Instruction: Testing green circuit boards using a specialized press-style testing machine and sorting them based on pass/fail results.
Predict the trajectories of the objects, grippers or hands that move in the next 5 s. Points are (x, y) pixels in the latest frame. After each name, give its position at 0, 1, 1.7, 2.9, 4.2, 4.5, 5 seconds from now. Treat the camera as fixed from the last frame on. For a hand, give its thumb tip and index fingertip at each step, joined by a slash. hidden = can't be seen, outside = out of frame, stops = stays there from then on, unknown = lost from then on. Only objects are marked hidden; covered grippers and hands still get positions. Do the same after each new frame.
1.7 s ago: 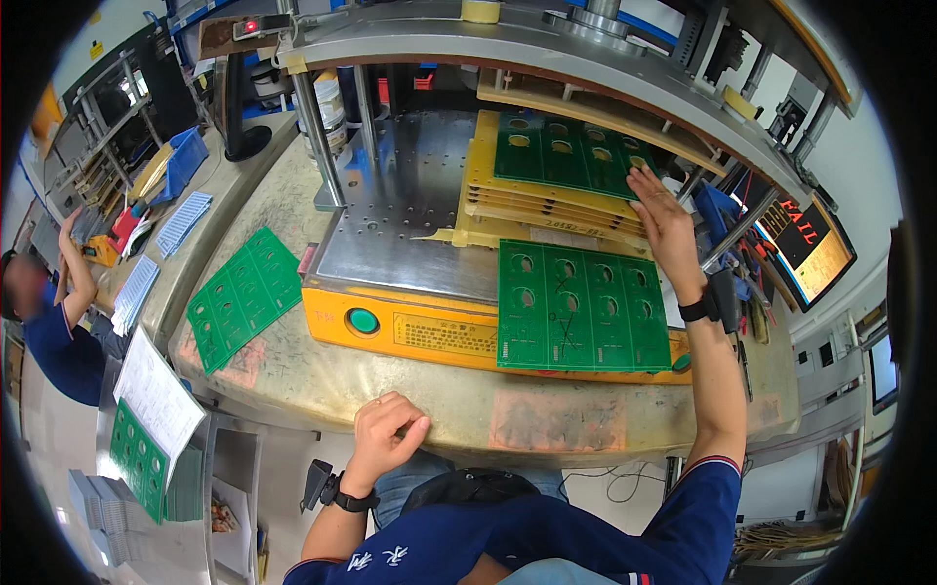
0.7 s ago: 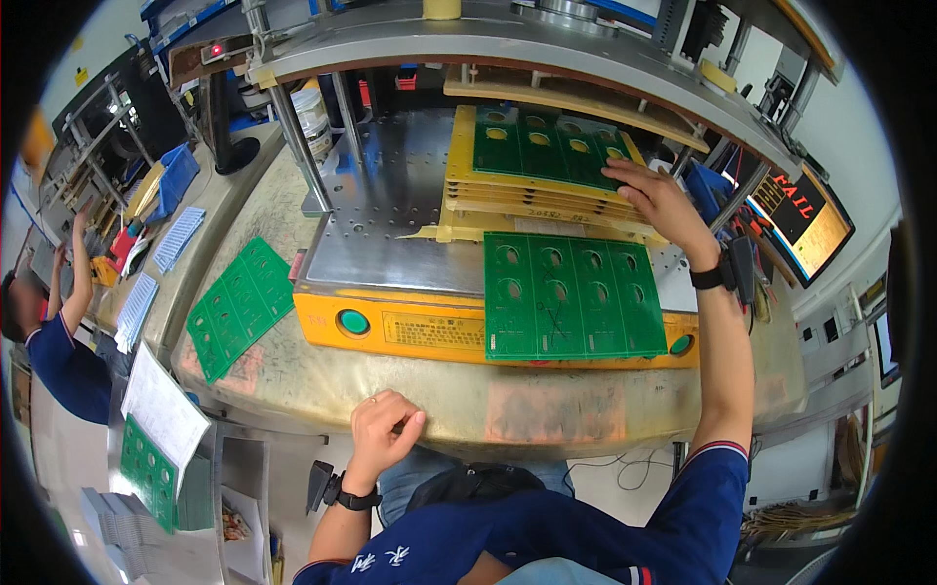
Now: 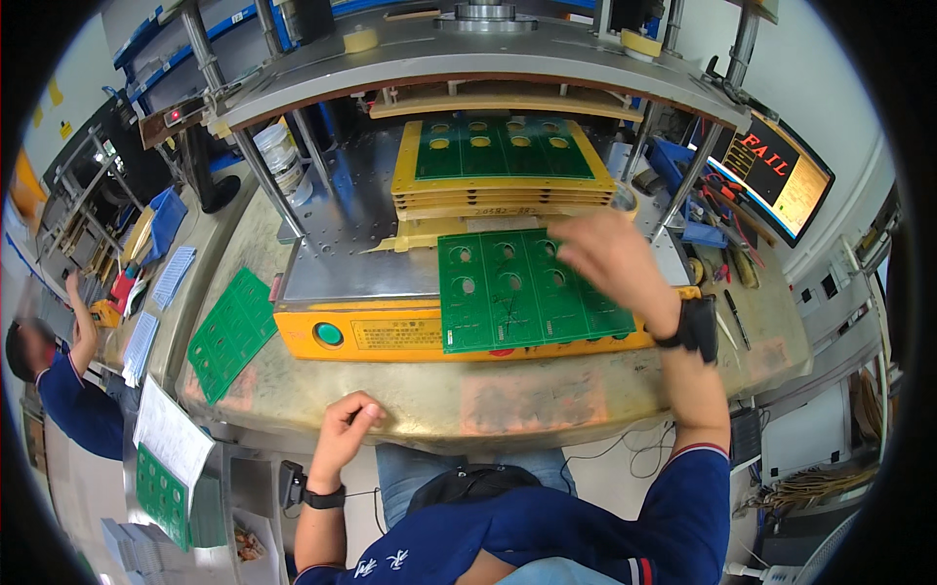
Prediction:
green circuit board: (501, 149) (501, 149) (501, 149) (501, 149) (510, 144) (477, 174) (211, 332)
green circuit board: (527, 290) (527, 290) (527, 290) (527, 290) (530, 283) (530, 280) (576, 239)
left hand: (378, 406)/(380, 417) (357, 380)/(349, 368) (348, 381)/(339, 404) (424, 239)/(419, 224) (461, 174)/(453, 133) (423, 226)/(413, 166) (217, 387)/(190, 366)
right hand: (568, 254)/(564, 230) (573, 342)/(572, 328) (562, 341)/(562, 327) (594, 336)/(592, 277) (603, 343)/(599, 291) (617, 319)/(601, 288) (678, 295)/(666, 263)

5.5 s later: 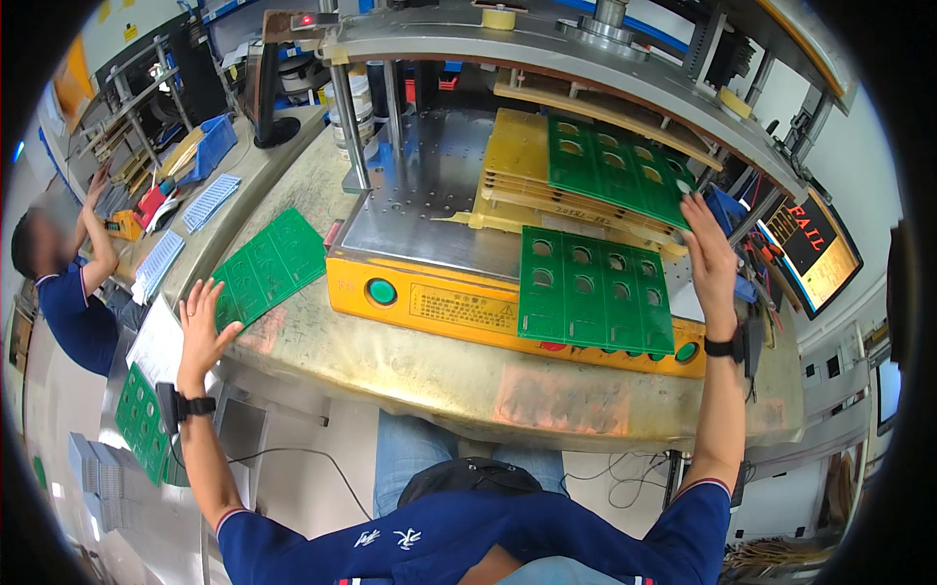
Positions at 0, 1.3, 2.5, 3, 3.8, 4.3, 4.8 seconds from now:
green circuit board: (618, 173) (580, 154) (592, 163) (595, 160) (596, 169) stops
left hand: (238, 320)/(222, 292) (409, 371)/(402, 364) (513, 179)/(507, 146) (521, 176)/(514, 152) (401, 349)/(397, 341) (396, 343)/(385, 325) (372, 337)/(366, 333)
right hand: (686, 232)/(684, 205) (638, 201)/(637, 178) (667, 207)/(664, 191) (659, 211)/(657, 192) (634, 390)/(633, 380) (575, 402)/(575, 397) (574, 401)/(574, 396)

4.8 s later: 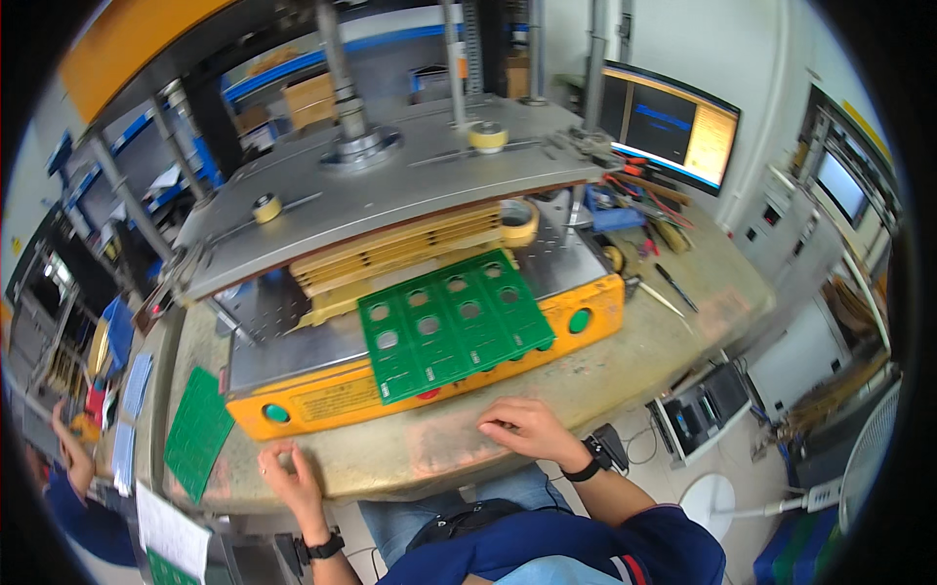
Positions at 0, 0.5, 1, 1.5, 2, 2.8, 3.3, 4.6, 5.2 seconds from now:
green circuit board: (377, 219) (377, 219) (377, 219) (377, 219) (387, 204) (249, 387) (196, 430) stops
green circuit board: (452, 322) (452, 322) (452, 322) (452, 322) (452, 322) (448, 318) (467, 300) (392, 205) (393, 198)
left hand: (295, 451)/(288, 450) (286, 448)/(285, 450) (285, 451)/(285, 454) (284, 450)/(281, 451) (351, 247)/(333, 211) (265, 470)/(213, 430) (205, 483)/(181, 467) (345, 467)/(335, 464) (344, 464)/(335, 462)
right hand: (486, 428)/(485, 422) (487, 432)/(484, 425) (546, 393)/(533, 375) (512, 342)/(489, 324) (548, 361)/(534, 352) (532, 353)/(511, 303) (557, 338)/(537, 281) (450, 221)/(437, 190) (450, 214)/(439, 185)

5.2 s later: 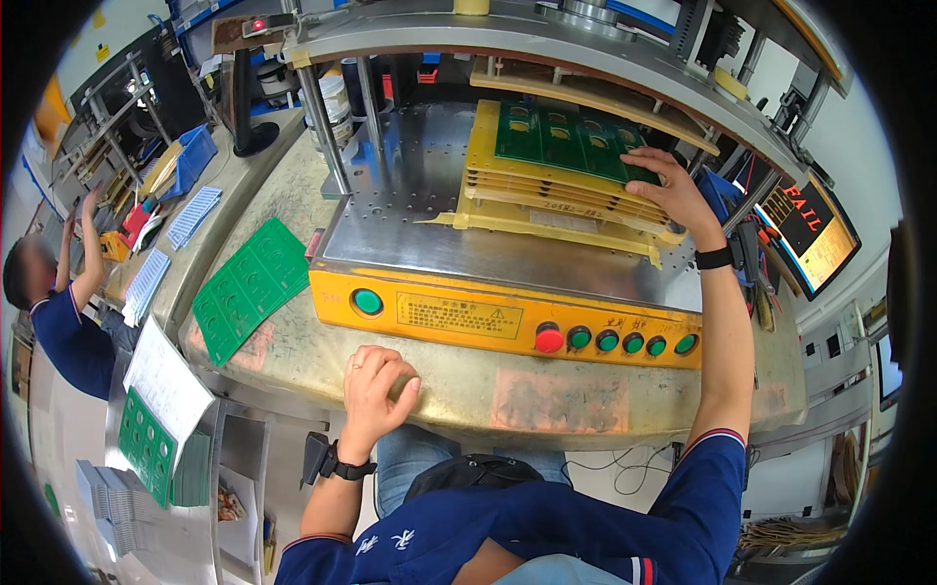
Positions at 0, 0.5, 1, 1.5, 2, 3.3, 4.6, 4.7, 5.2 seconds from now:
green circuit board: (574, 143) (573, 137) (573, 137) (581, 141) (570, 138) (500, 290) (491, 299) (511, 408) (502, 401)
left hand: (417, 381)/(409, 376) (417, 381)/(410, 375) (417, 380)/(411, 375) (417, 380)/(410, 376) (416, 379)/(411, 375) (405, 362)/(413, 333) (384, 372)/(392, 349) (380, 369)/(388, 349) (373, 360)/(389, 345)
right hand: (628, 189)/(625, 157) (625, 183)/(622, 152) (625, 185)/(622, 152) (630, 186)/(628, 151) (623, 186)/(619, 154) (621, 360)/(640, 269) (614, 328)/(622, 293) (613, 331)/(625, 319) (626, 327)/(630, 340)

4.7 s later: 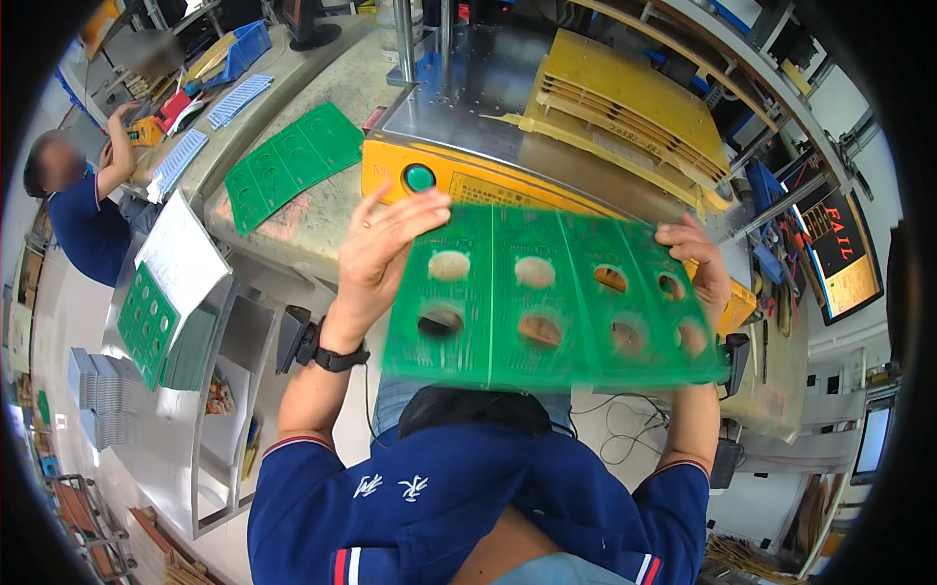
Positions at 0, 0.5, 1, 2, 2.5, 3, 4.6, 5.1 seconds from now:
green circuit board: (556, 298) (550, 287) (565, 209) (615, 165) (636, 80) (643, 86) stops
left hand: (428, 235)/(442, 212) (422, 224)/(446, 207) (436, 254)/(445, 238) (460, 252)/(472, 261) (485, 301)/(477, 296) stops
right hand: (660, 255)/(675, 244) (674, 255)/(679, 263) (668, 267)/(689, 248) (675, 265)/(686, 199) (681, 130)/(677, 101) (691, 146)/(686, 115) stops

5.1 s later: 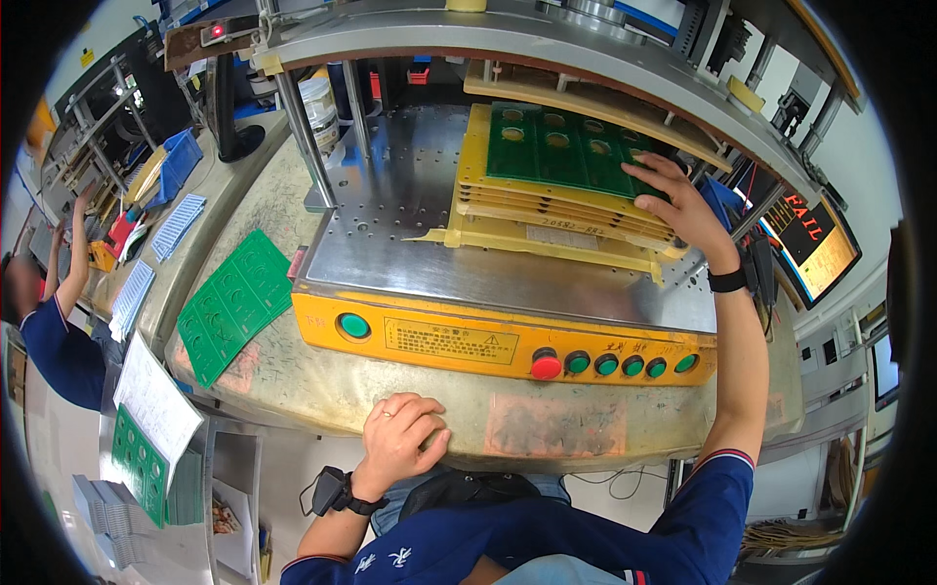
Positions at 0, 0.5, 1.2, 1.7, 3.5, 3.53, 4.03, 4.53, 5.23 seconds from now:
green circuit board: (572, 149) (570, 153) (470, 362) (421, 326) (437, 438) (432, 441) (430, 443) (450, 446) (581, 155)
left hand: (446, 431)/(439, 428) (446, 429)/(438, 428) (309, 346)/(375, 354) (432, 427)/(463, 401) (339, 406)/(385, 398) (342, 409)/(386, 402) (342, 378)/(377, 400) (385, 377)/(427, 363) (425, 428)/(424, 432)
right hand: (637, 203)/(626, 167) (634, 207)/(623, 173) (613, 404)/(568, 380) (567, 408)/(545, 371) (609, 408)/(603, 364) (600, 415)/(591, 367) (574, 449)/(527, 403) (592, 466)/(557, 429) (641, 216)/(638, 177)

